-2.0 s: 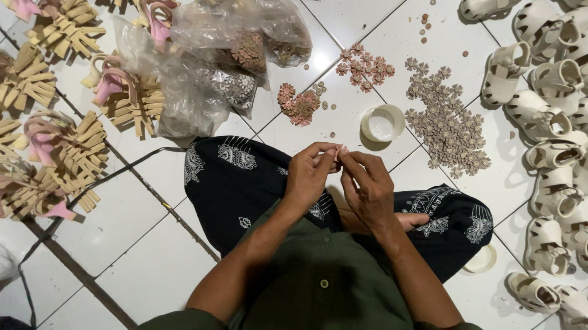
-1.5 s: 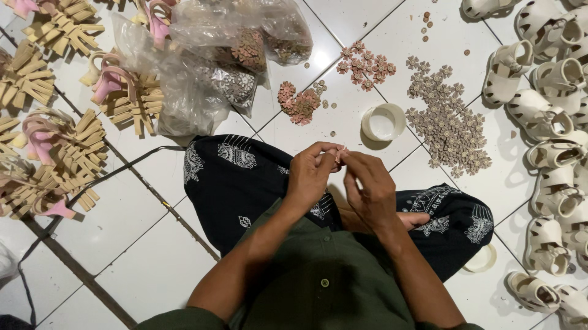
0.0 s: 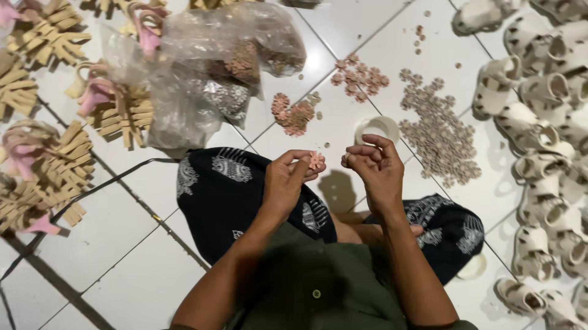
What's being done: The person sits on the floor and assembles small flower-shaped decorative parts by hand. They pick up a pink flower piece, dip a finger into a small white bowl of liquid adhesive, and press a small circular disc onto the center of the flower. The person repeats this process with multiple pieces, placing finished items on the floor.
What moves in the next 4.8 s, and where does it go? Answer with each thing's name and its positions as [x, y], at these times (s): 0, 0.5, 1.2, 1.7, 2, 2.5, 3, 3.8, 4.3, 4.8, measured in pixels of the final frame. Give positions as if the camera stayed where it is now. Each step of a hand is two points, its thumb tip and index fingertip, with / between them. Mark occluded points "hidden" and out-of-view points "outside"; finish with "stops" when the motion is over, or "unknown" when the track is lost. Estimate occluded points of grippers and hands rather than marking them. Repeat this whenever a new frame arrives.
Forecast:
pink flower piece: [317, 161] [330, 170] [338, 174] [343, 177] [344, 180] [350, 187] [342, 184] [344, 178] [378, 93] [366, 97]
small round disc: [345, 160] [361, 178] [339, 175] [343, 176] [344, 178] [343, 181] [342, 183] [344, 178] hidden hidden
left hand: [308, 158]/[315, 155] [322, 167]/[330, 163] [332, 170]/[339, 167] [333, 172]/[343, 172] [336, 176]/[345, 175] [345, 185]/[347, 182] [325, 166]/[345, 178] [344, 185]/[343, 172] [314, 173]/[315, 168] [296, 159]/[299, 172]
right hand: [352, 157]/[362, 138] [369, 173]/[379, 154] [348, 179]/[364, 159] [366, 175]/[380, 156] [348, 180]/[363, 157] [357, 183]/[367, 162] [350, 185]/[364, 162] [355, 179]/[368, 158] [379, 83]/[392, 67] [361, 109]/[370, 92]

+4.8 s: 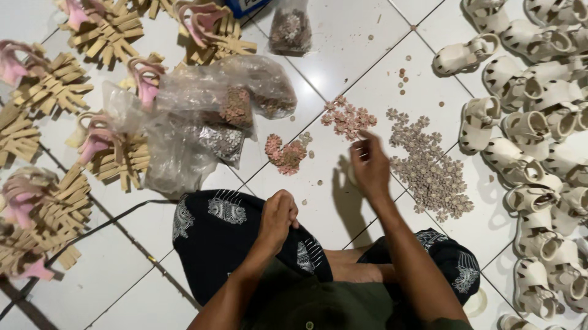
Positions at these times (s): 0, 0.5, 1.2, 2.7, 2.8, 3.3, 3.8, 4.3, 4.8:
pink flower piece: hidden hidden [311, 158] [335, 188] [334, 189] [327, 204] [326, 204] [325, 198] [321, 205]
pink flower piece: hidden hidden hidden hidden hidden hidden hidden [340, 191] [330, 199]
left hand: [290, 195]/[293, 208] [291, 200]/[294, 202] [290, 193]/[284, 182] [310, 182]/[315, 176] [307, 179]/[305, 168] [325, 197]/[328, 196] [327, 205]/[329, 200] [322, 206]/[323, 195] [316, 198]/[318, 195]
right hand: [351, 146]/[359, 129] [295, 158]/[301, 138] [307, 159]/[315, 142] [344, 194]/[358, 170] [344, 193]/[355, 170] [333, 197]/[344, 173] [331, 201]/[339, 177] [349, 190]/[357, 175] [328, 211]/[334, 193]

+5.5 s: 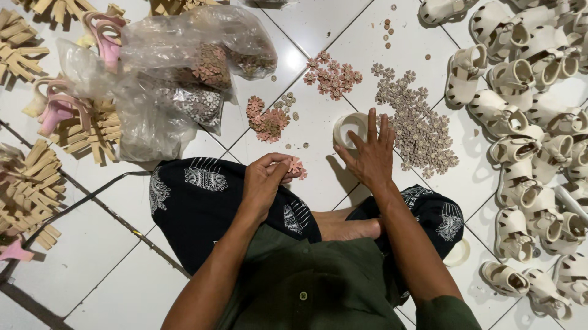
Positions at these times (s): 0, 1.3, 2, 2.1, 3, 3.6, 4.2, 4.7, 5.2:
pink flower piece: [294, 168] [312, 164] [310, 168] [310, 166] [268, 156] [268, 155] [301, 161] [318, 166] [320, 169]
small round disc: hidden hidden hidden hidden hidden [293, 144] [336, 166] [334, 173] [326, 173]
left hand: [289, 160]/[293, 159] [304, 163]/[311, 159] [303, 164]/[310, 162] [302, 164]/[309, 163] [258, 155]/[265, 153] [258, 155]/[265, 154] [291, 158]/[296, 157] [308, 165]/[314, 163] [311, 165]/[318, 164]
right hand: [332, 145]/[346, 131] [318, 181]/[311, 166] [320, 185]/[315, 170] [332, 184]/[329, 173] [302, 152]/[305, 133] [293, 146]/[295, 131] [342, 165]/[353, 145] [340, 173]/[352, 153] [332, 176]/[348, 158]

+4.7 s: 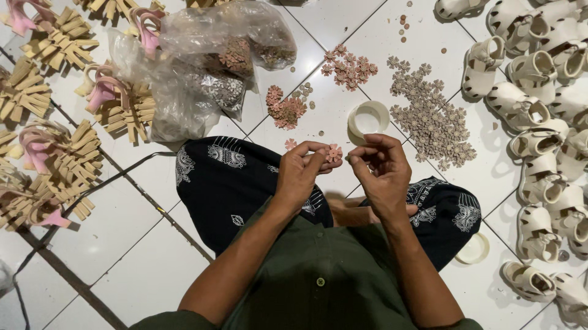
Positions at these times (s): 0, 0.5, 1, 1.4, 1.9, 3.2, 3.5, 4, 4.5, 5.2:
pink flower piece: [334, 153] [335, 154] [335, 158] [341, 162] [341, 164] [338, 170] [341, 173] stops
small round disc: [349, 158] [341, 156] [337, 158] [341, 161] [341, 163] [338, 169] [338, 170] [339, 171] stops
left hand: [324, 151]/[330, 150] [327, 151]/[334, 152] [329, 154]/[336, 154] [331, 157]/[340, 158] [337, 159]/[342, 160] [333, 163]/[339, 165] [339, 171]/[340, 168] [324, 155]/[340, 167] [322, 154]/[342, 169] [339, 172]/[342, 169]
right hand: [355, 158]/[367, 139] [347, 160]/[363, 142] [343, 161]/[358, 142] [354, 157]/[364, 138] [349, 160]/[361, 140] [347, 164]/[359, 144] [348, 166]/[358, 147] stops

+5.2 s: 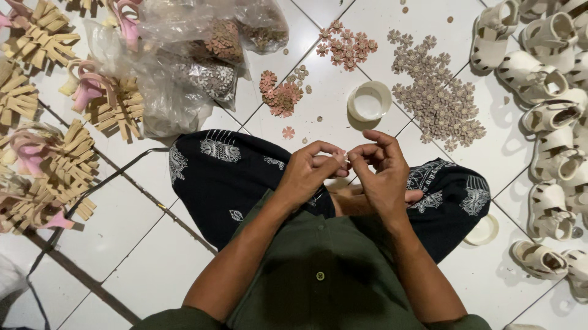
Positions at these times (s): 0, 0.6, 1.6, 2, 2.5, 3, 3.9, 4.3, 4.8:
pink flower piece: [344, 159] [361, 76] hidden hidden hidden hidden hidden hidden hidden
pink flower piece: [288, 133] [288, 133] [288, 133] [288, 133] [288, 133] hidden hidden hidden [310, 116]
pink flower piece: hidden [314, 146] [314, 146] [314, 146] [314, 146] [314, 146] [316, 113] stops
left hand: [340, 158]/[343, 155] [297, 148]/[301, 161] [330, 158]/[328, 153] [340, 174]/[347, 167] [338, 165]/[346, 163] [303, 143]/[304, 146] [291, 136]/[292, 121] [296, 130]/[293, 114] [307, 121]/[308, 116]
right hand: [352, 155]/[365, 133] [364, 65]/[375, 45] [338, 161]/[339, 134] [350, 176]/[353, 150] [347, 168]/[357, 151] [347, 148]/[353, 136] [325, 117]/[332, 98] [393, 121]/[392, 110] [401, 119]/[395, 110]

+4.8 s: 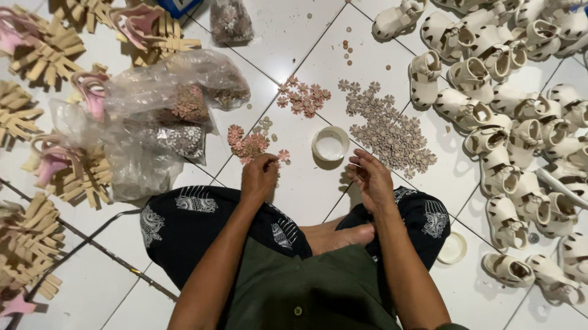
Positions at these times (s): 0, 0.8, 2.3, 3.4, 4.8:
small white glue bowl: [331, 145] [312, 152] [329, 154] stops
left hand: [275, 164]/[276, 159] [328, 180]/[304, 138] [324, 161]/[326, 154] [346, 177]/[363, 180] [262, 163]/[267, 173]
right hand: [360, 155]/[354, 146] [330, 174]/[338, 146] [364, 181]/[355, 183] [408, 206]/[351, 183] [322, 174]/[319, 189]

